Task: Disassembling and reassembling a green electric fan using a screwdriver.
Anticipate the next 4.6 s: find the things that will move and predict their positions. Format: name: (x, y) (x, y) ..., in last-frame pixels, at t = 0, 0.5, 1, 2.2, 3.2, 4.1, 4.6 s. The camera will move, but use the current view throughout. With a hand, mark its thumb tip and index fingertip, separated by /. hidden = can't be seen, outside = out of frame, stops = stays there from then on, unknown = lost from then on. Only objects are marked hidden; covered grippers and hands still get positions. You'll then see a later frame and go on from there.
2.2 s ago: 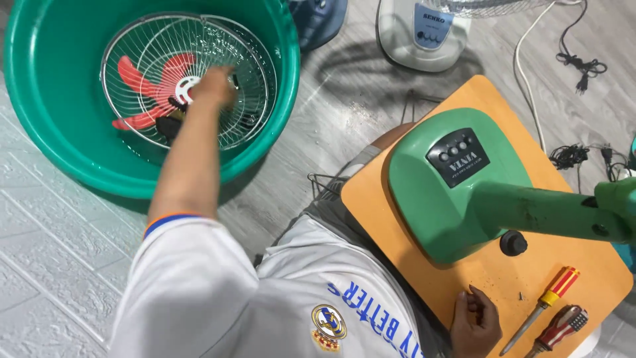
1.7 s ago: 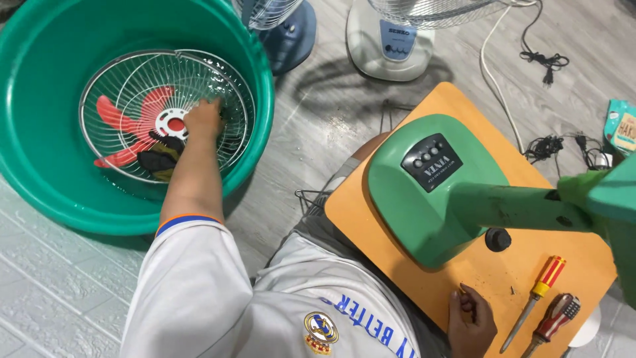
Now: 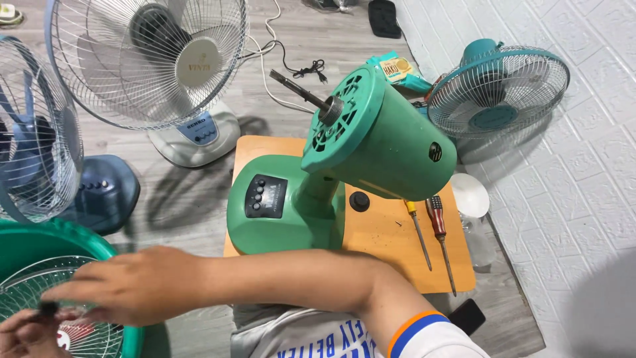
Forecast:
green electric fan body: (338, 164) (338, 164) (338, 164) (327, 166) (330, 166) (325, 168) (325, 168)
black oscillation knob with stem: (48, 309) hidden hidden (450, 140) (446, 135) (462, 155) (472, 166)
right hand: (90, 315)/(51, 292) (3, 341)/(8, 329) (284, 248)/(291, 223) (455, 152)/(466, 127) (456, 141)/(457, 117) (448, 144)/(438, 149) (500, 168)/(462, 160)

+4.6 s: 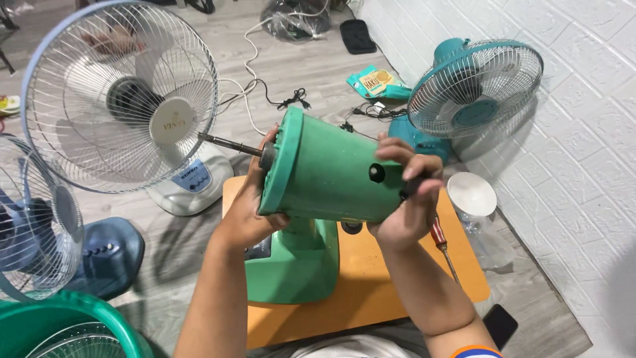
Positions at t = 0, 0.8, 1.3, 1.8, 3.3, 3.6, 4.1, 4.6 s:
green electric fan body: (313, 191) (294, 190) (278, 187) (290, 183) stops
black oscillation knob with stem: (413, 185) (355, 162) (355, 161) (365, 133) (335, 153) (338, 141) hidden hidden
left hand: (291, 228)/(274, 131) (263, 216)/(284, 184) (315, 211)/(310, 113) (306, 203)/(304, 119) (303, 205)/(301, 124) (302, 204)/(303, 124) (294, 200)/(278, 127) (295, 200)/(290, 129)
right hand: (439, 183)/(405, 179) (365, 159)/(346, 159) (360, 162)/(349, 154) (348, 147)/(349, 117) (322, 146)/(329, 138) (303, 148)/(364, 147) (236, 130)/(231, 106) (255, 130)/(265, 71)

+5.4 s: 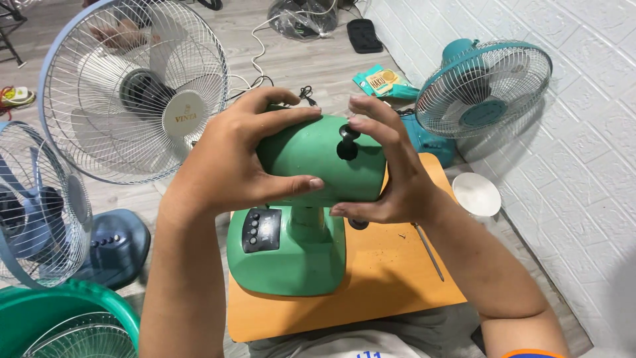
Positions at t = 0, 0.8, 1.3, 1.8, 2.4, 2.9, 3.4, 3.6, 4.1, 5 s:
green electric fan body: (313, 171) (299, 186) (302, 185) (299, 180) (303, 187) (312, 187) (310, 182) (306, 183) (300, 181) (321, 186)
black oscillation knob with stem: (348, 137) (348, 137) (348, 137) (348, 137) (348, 137) (348, 137) (348, 137) (339, 138) (334, 126) (388, 145)
left hand: (318, 188)/(317, 116) (275, 165)/(287, 123) (280, 225)/(239, 195) (330, 220)/(320, 198) (324, 242)/(310, 206) (317, 220)/(318, 118) (312, 199)/(301, 114) (310, 202)/(300, 116) (315, 197)/(298, 113) (261, 245)/(197, 230)
right hand: (329, 210)/(351, 126) (324, 210)/(318, 132) (331, 214)/(349, 135) (328, 209)/(333, 124) (332, 209)/(345, 130) (345, 212)/(359, 132) (339, 208)/(350, 126) (349, 161)/(351, 130) (335, 122)/(349, 130) (413, 212)/(424, 152)

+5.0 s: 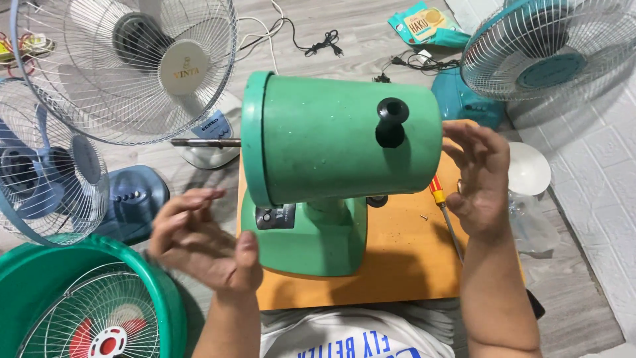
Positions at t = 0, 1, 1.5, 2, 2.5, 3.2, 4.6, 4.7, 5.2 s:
green electric fan body: (326, 164) (326, 164) (359, 159) (352, 165) (349, 169) (374, 175) stops
red and yellow screwdriver: (442, 207) (442, 207) (442, 207) (442, 207) (442, 207) hidden (576, 236) (609, 259) (629, 263)
left hand: (257, 231)/(183, 212) (276, 215)/(246, 184) (337, 219)/(305, 160) (326, 209)/(336, 176) (281, 184)/(339, 150) (317, 250)/(298, 187) (402, 244)/(407, 236) (427, 209)/(424, 221) (426, 211)/(423, 206)
right hand: (445, 200)/(470, 123) (463, 220)/(473, 207) (475, 216)/(499, 192) (541, 222)/(525, 182) (516, 212)/(543, 175) (428, 221)/(442, 194) (570, 243)/(597, 216) (607, 266)/outside outside

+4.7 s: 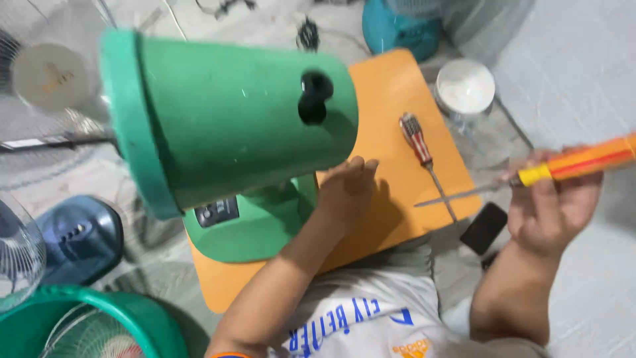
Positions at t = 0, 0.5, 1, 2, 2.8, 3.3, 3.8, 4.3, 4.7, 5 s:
red and yellow screwdriver: (535, 175) (554, 173) (593, 179) (529, 138) (524, 142) (501, 168) (487, 162) (499, 145) (509, 142) (524, 147)
left hand: (369, 169)/(369, 181) (376, 169)/(373, 164) (379, 167)/(380, 159) (320, 148)/(346, 143) (315, 150)/(342, 145) (322, 149)/(349, 142) (322, 147)/(349, 137) (325, 151)/(353, 142) (331, 163)/(359, 146) (353, 182)/(370, 134)
right hand: (539, 180)/(573, 148) (570, 174)/(599, 149) outside (587, 127)/(612, 116) (581, 134)/(605, 123) (537, 191)/(528, 154) (510, 182)/(501, 144) (526, 156)/(612, 121) (554, 143)/(606, 118) (590, 147)/(612, 136)

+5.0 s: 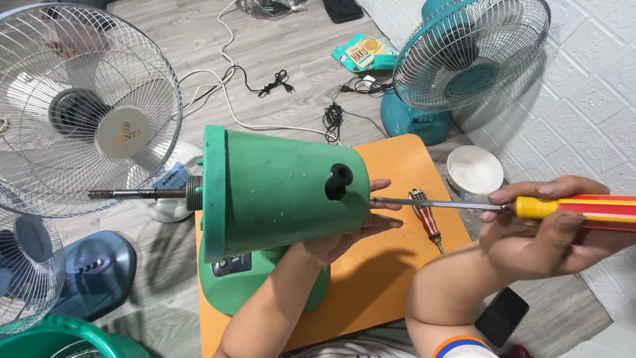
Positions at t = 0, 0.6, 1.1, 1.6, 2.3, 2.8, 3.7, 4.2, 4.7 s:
green electric fan body: (278, 207) (278, 207) (276, 208) (241, 230) (200, 241) (208, 221) (208, 226) (203, 226) (202, 227)
red and yellow screwdriver: (519, 207) (555, 218) (555, 226) (558, 231) (514, 233) (489, 212) (478, 218) (479, 260) (414, 309)
small screw: hidden (421, 172) (400, 182) (395, 191) (352, 212) (335, 201) (324, 207) (290, 239) (232, 252)
left hand: (366, 224)/(385, 182) (364, 231)/(333, 183) (329, 228)/(270, 155) (297, 264)/(206, 178) (211, 301)/(98, 190) (259, 243)/(108, 196) (230, 265)/(148, 165) (220, 281)/(146, 169) (221, 284)/(144, 170)
right hand: (580, 213)/(601, 206) outside/(614, 230) (634, 254)/(634, 230) outside (591, 257)/(583, 230) (556, 228)/(551, 204) (545, 229)/(526, 199) (539, 296)/(528, 255) (474, 323)/(414, 321)

